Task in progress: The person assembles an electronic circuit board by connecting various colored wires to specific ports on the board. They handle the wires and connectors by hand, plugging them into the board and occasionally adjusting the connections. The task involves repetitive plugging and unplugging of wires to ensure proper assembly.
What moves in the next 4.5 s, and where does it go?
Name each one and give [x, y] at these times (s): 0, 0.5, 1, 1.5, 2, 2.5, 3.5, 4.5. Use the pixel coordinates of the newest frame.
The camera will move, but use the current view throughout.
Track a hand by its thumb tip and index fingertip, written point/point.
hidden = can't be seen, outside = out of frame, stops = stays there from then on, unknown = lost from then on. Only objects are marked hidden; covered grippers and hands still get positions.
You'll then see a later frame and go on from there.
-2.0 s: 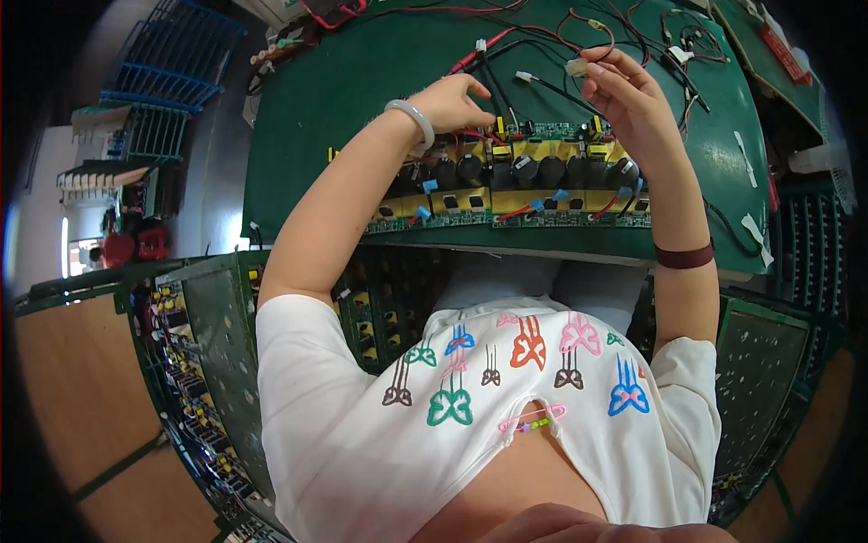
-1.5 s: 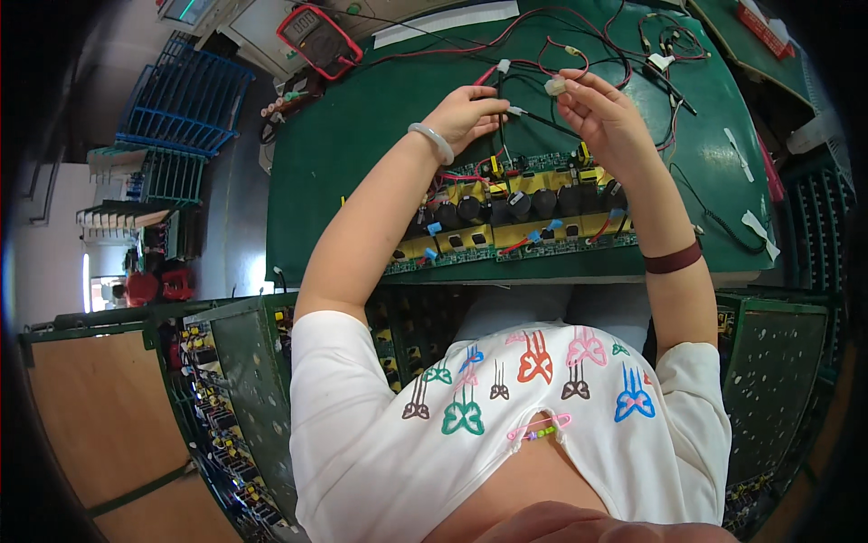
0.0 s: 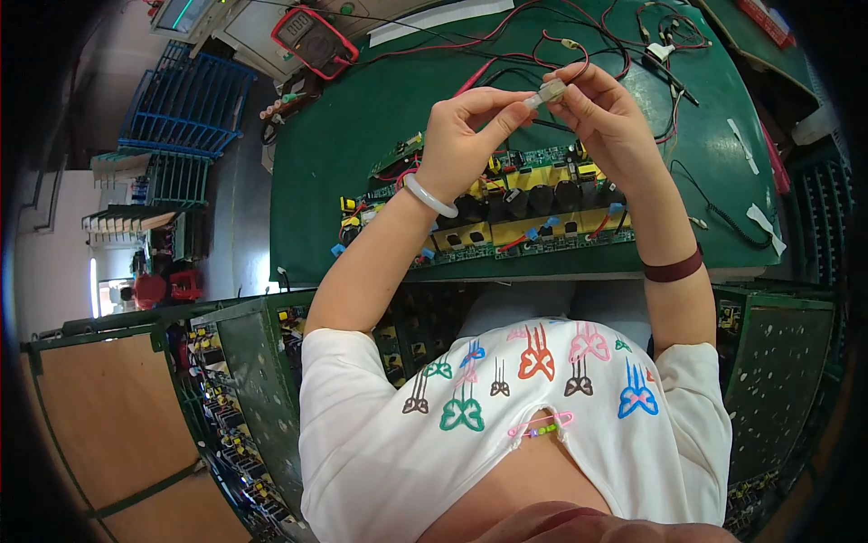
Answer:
translucent socket connector on red and black lead: [552, 90] [550, 93] [545, 100] [536, 85] [455, 80] stops
black sleeved cable with white plug: [510, 119] [513, 121] [516, 121] [505, 112] [491, 116] [480, 119] stops
gray test probe with yellow ground lead: [681, 88] [681, 88] [681, 88] [681, 88] hidden hidden [715, 152] [596, 263]
left hand: [524, 110]/[531, 96] [524, 109]/[531, 97] [524, 106]/[531, 102] [518, 92]/[524, 88] [515, 136]/[500, 86] [536, 228]/[545, 211] [535, 331]/[548, 323] [522, 266]/[520, 263]
right hand: [575, 87]/[560, 73] [567, 89]/[555, 77] [553, 96]/[546, 86] [560, 86]/[547, 80] [651, 52]/[652, 41] [661, 66]/[661, 49] [715, 161]/[700, 151] [562, 259]/[583, 246]

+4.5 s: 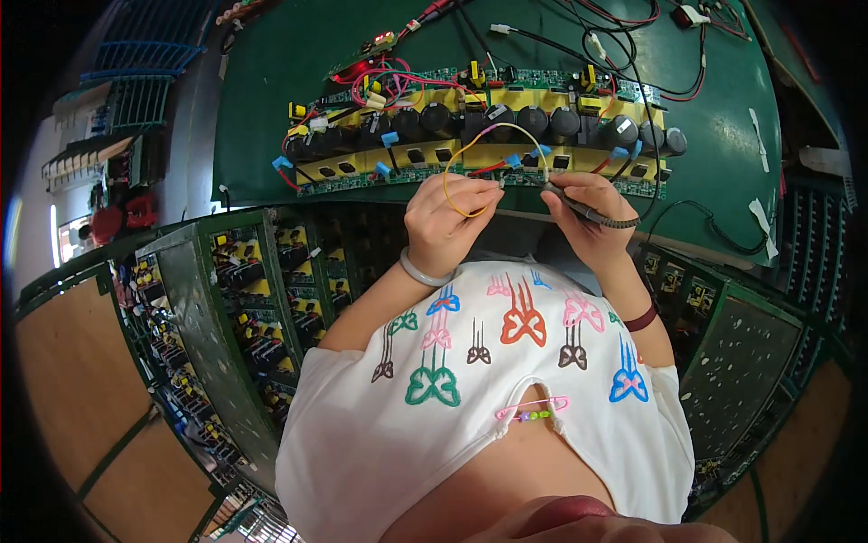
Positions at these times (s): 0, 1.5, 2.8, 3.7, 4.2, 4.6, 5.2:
gray test probe with yellow ground lead: [582, 209] [603, 229] [634, 186] [595, 25] [588, 28] [581, 13] [553, 12]
left hand: [495, 197]/[494, 193] [508, 197]/[503, 192] [509, 197]/[504, 191] [503, 207]/[497, 199] stops
right hand: [544, 197]/[573, 187] [569, 197]/[589, 201] [602, 161]/[611, 167] [578, 61]/[597, 61] [582, 64]/[597, 62] [566, 45]/[588, 44] [539, 63]/[558, 56]

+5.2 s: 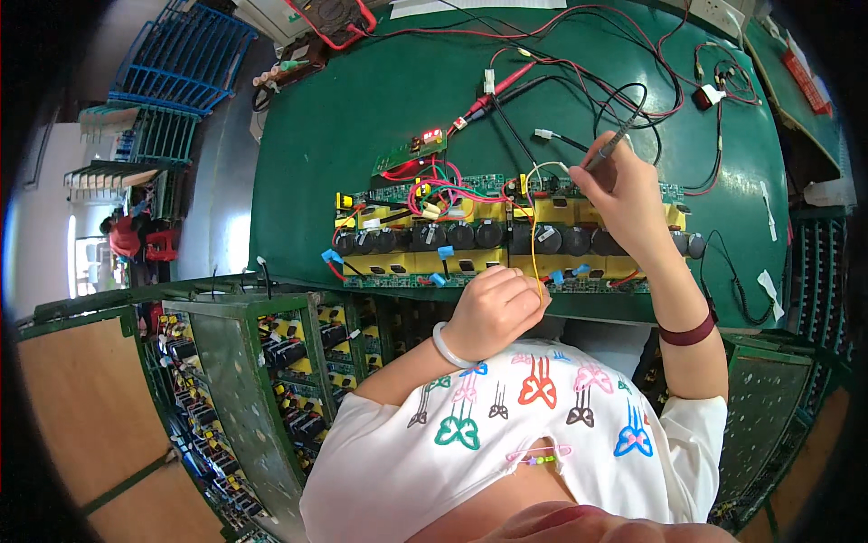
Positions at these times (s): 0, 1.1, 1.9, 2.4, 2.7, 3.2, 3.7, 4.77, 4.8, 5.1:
translucent socket connector on red and black lead: [488, 77] [488, 77] [488, 77] [488, 77] [488, 77] hidden hidden [419, 165] [418, 166] [442, 151]
black sleeved cable with white plug: [510, 126] [510, 126] [510, 126] [510, 126] [510, 126] [519, 107] [540, 114] [524, 126] stops
black sleeved cable with white plug: hidden hidden hidden hidden hidden hidden hidden [417, 205] [417, 205] [444, 190]
gray test probe with yellow ground lead: [606, 149] [717, 178] [716, 135] stops
small green display board with pink wires: [412, 149] [412, 149] [412, 149] [412, 149] [412, 149] [412, 149] [424, 157] [359, 145] [359, 145] [350, 148]
red multimeter probe: [499, 90] [499, 90] [499, 90] [499, 90] [499, 90] [499, 90] [490, 99] [463, 127] stops
left hand: [541, 309]/[540, 303] [576, 325]/[571, 321] [583, 401]/[612, 380] [475, 203]/[480, 183] [506, 198]/[511, 183] [516, 192]/[519, 189] [413, 155]/[413, 156] [397, 174]/[394, 174] [399, 174]/[396, 174] [395, 159]/[393, 167]
right hand: [577, 170]/[594, 162] [689, 154]/[689, 138] [685, 84]/[697, 69] [634, 86]/[635, 61] [533, 106]/[536, 102] [477, 69]/[500, 62] [530, 17]/[520, 37] [448, 200]/[444, 181] [448, 203]/[444, 185] [475, 186]/[469, 173]

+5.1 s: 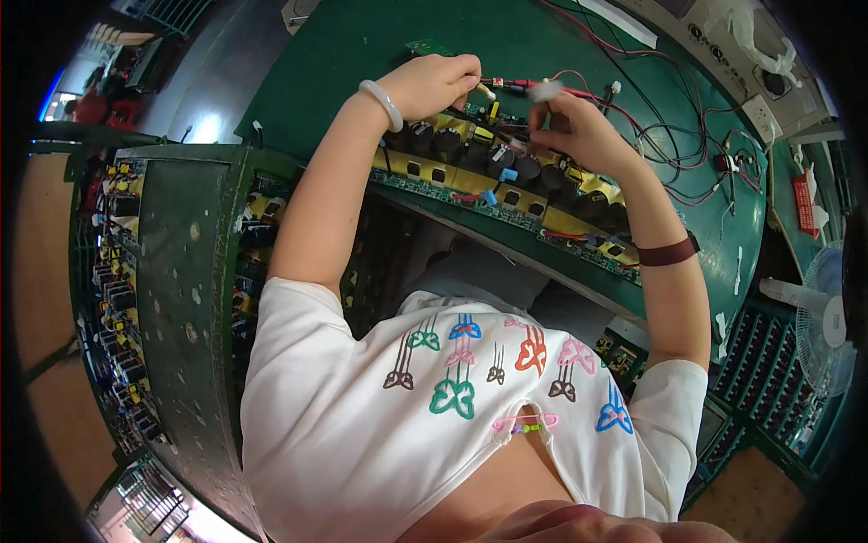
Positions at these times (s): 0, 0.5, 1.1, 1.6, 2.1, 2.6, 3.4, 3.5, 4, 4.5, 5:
translucent socket connector on red and black lead: [545, 91] [609, 98] [614, 100] [619, 104] [574, 73] [603, 83] [579, 87] [576, 86] [532, 33] [516, 49] [516, 49]
black sleeved cable with white plug: [503, 128] [551, 121] [562, 121] [569, 121] [551, 87] [558, 82] [562, 92] [560, 90] [509, 80] [518, 90] [518, 90]
gray test probe with yellow ground lead: [732, 194] [732, 194] [732, 194] [732, 194] [732, 194] [732, 194] [732, 194] [732, 194] [732, 194] [738, 205] [741, 213]
left hand: [476, 78]/[465, 85] [434, 88]/[424, 88] [471, 116]/[461, 109] [474, 115]/[469, 107] [570, 114]/[557, 75] [574, 88]/[567, 82] [576, 101]/[547, 99] [575, 101]/[547, 99] [529, 47]/[483, 8] [512, 150]/[525, 119] [576, 275]/[594, 267]
right hand: [534, 137]/[535, 124] [549, 132]/[549, 124] [553, 129]/[554, 122] [555, 132]/[555, 122] [571, 103]/[557, 99] [628, 72]/[596, 61] [598, 80]/[581, 73] [594, 79]/[577, 72] [679, 105]/[682, 97] [712, 155]/[715, 148] [736, 215]/[741, 218]

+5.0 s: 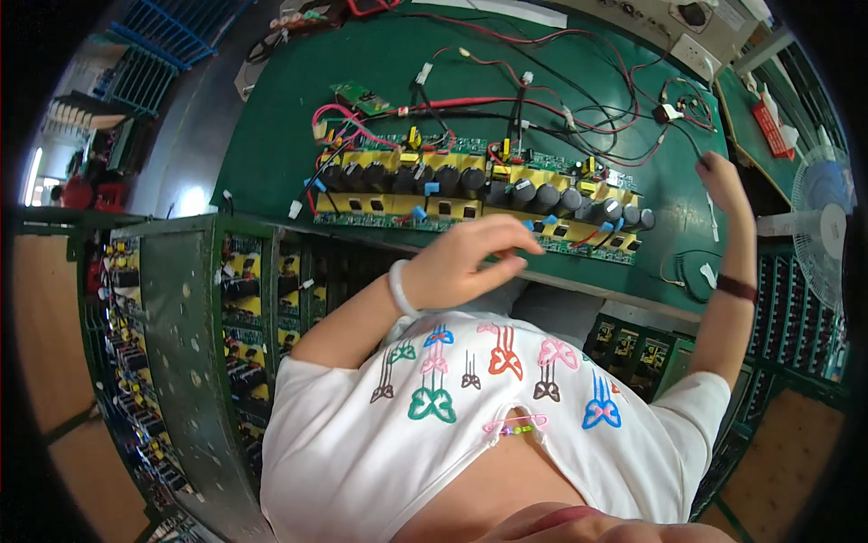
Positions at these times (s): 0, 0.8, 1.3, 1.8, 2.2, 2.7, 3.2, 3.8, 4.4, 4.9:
gray test probe with yellow ground lead: [700, 159] [614, 176] [493, 240] [485, 246] [488, 248] [480, 249] [511, 254] [510, 258] [503, 254] [527, 134]
left hand: [517, 263]/[535, 251] [425, 306]/[433, 296] [419, 245]/[417, 231] [423, 238]/[419, 233] [425, 238]/[421, 232] [424, 238]/[420, 236] stops
right hand: [698, 164]/[704, 166] [623, 181]/[604, 172] [462, 238]/[470, 226] [461, 242]/[468, 229] [461, 240]/[467, 227] [460, 242]/[465, 233] [487, 239]/[494, 236] [485, 243]/[493, 236] [483, 242]/[491, 239] [502, 142]/[510, 138]

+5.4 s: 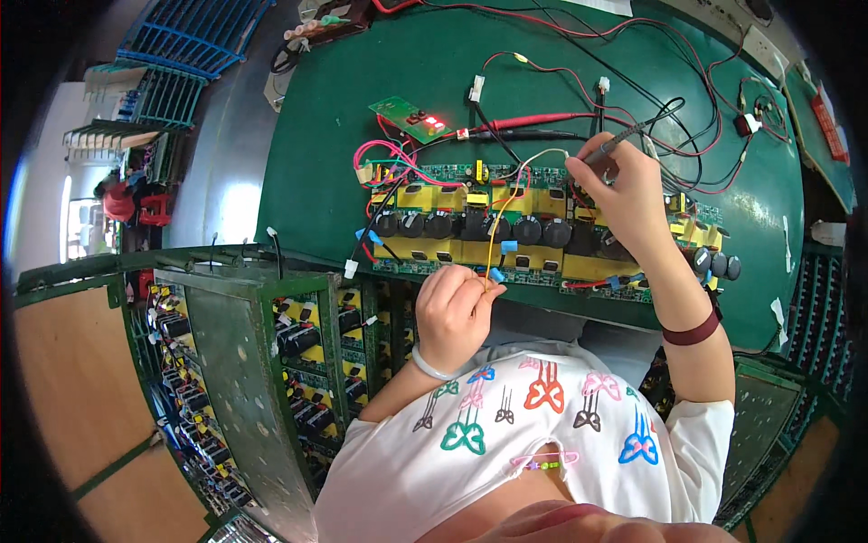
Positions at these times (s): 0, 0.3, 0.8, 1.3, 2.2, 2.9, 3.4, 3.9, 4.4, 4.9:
gray test probe with yellow ground lead: [606, 148] [609, 148] [607, 156] [572, 154] [571, 160] [580, 164] [772, 184] [769, 181] [766, 178] [763, 175]
left hand: [495, 287]/[485, 291] [496, 286]/[487, 290] [505, 283]/[490, 289] [501, 283]/[483, 292] [504, 284]/[487, 291] [504, 277]/[490, 282] [640, 356]/[643, 349] [680, 370]/[704, 348] [517, 307]/[529, 283] [418, 236]/[402, 205]
right hand: [573, 163]/[584, 159] [575, 165]/[586, 162] [576, 165]/[589, 164] [544, 158]/[556, 156] [544, 164]/[554, 162] [543, 161]/[552, 156] [747, 169]/[738, 169] [729, 120]/[742, 106] [733, 114]/[738, 100] [672, 240]/[675, 215]

